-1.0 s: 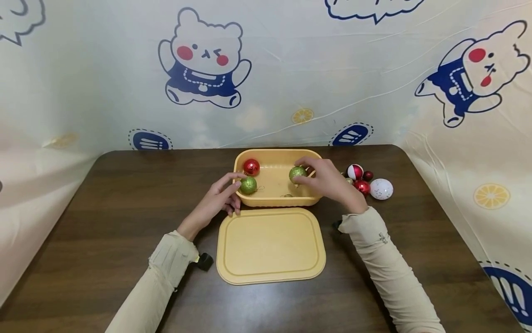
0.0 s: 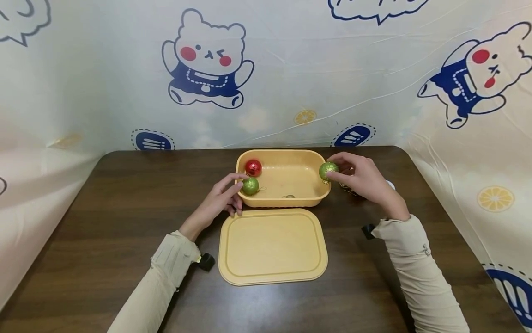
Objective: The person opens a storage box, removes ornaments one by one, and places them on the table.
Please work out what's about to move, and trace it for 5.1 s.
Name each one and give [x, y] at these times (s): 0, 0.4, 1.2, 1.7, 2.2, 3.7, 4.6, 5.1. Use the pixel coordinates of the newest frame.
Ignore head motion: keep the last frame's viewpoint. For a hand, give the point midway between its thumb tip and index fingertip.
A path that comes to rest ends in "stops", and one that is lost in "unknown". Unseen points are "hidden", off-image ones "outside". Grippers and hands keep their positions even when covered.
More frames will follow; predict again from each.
green glitter ball ornament: [328, 171] [333, 171] [337, 172] [343, 177] [342, 186] stops
right hand: [319, 169] [324, 169] [329, 169] [332, 176] [332, 183] [321, 171] [247, 186] [246, 193]

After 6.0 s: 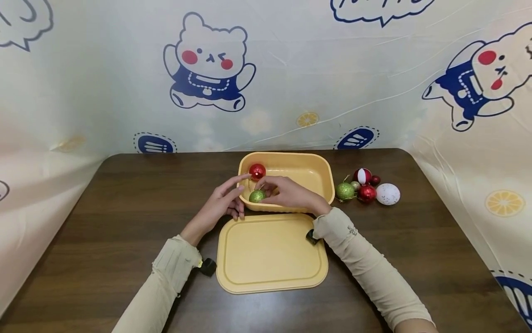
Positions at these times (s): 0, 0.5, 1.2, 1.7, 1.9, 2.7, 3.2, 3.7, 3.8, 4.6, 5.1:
green glitter ball ornament: [258, 196] [258, 196] [259, 196] [262, 189] [266, 186] [306, 182] [321, 176] [345, 169] [354, 170] [374, 183] [368, 193]
right hand: [250, 197] [250, 197] [250, 197] [252, 190] [256, 186] [298, 182] [314, 176] [337, 168] [345, 170] [364, 182] [359, 193]

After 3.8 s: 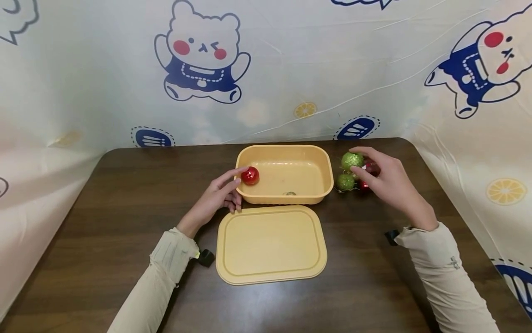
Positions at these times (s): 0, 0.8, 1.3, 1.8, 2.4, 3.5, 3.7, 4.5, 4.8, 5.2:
green glitter ball ornament: [352, 162] [373, 175] [367, 185] [360, 193] [356, 197] [357, 198] [360, 199] [362, 204] stops
right hand: [344, 161] [363, 174] [358, 185] [352, 194] [349, 197] [349, 193] [344, 194] [277, 178] [257, 175] [238, 180]

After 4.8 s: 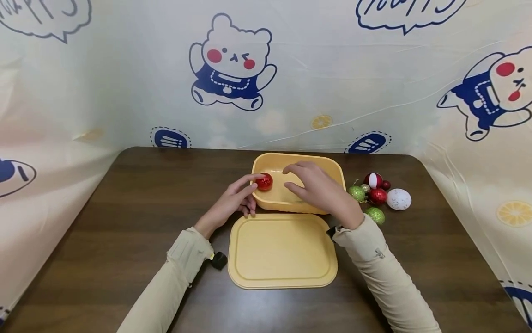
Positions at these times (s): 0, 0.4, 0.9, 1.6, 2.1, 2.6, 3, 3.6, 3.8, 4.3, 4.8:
shiny red ball ornament: [263, 182] [262, 182] [262, 181] [261, 190] [261, 190] [261, 190] [262, 189] [262, 190] [262, 189] [274, 186] [288, 175]
right hand: [276, 180] [256, 184] [254, 181] [253, 189] [252, 189] [254, 189] [254, 190] [254, 189] [255, 185] [266, 183] [277, 173]

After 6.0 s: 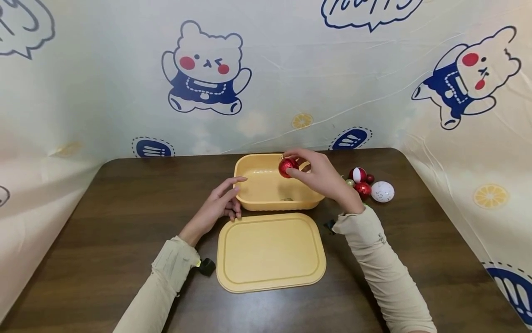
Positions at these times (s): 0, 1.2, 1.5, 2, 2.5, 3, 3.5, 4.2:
shiny red ball ornament: [288, 167] [310, 175] [306, 177] [321, 169] [344, 173] [342, 198] [344, 203] [346, 204]
right hand: [277, 163] [299, 172] [297, 174] [312, 166] [333, 170] [333, 194] [335, 200] [342, 193]

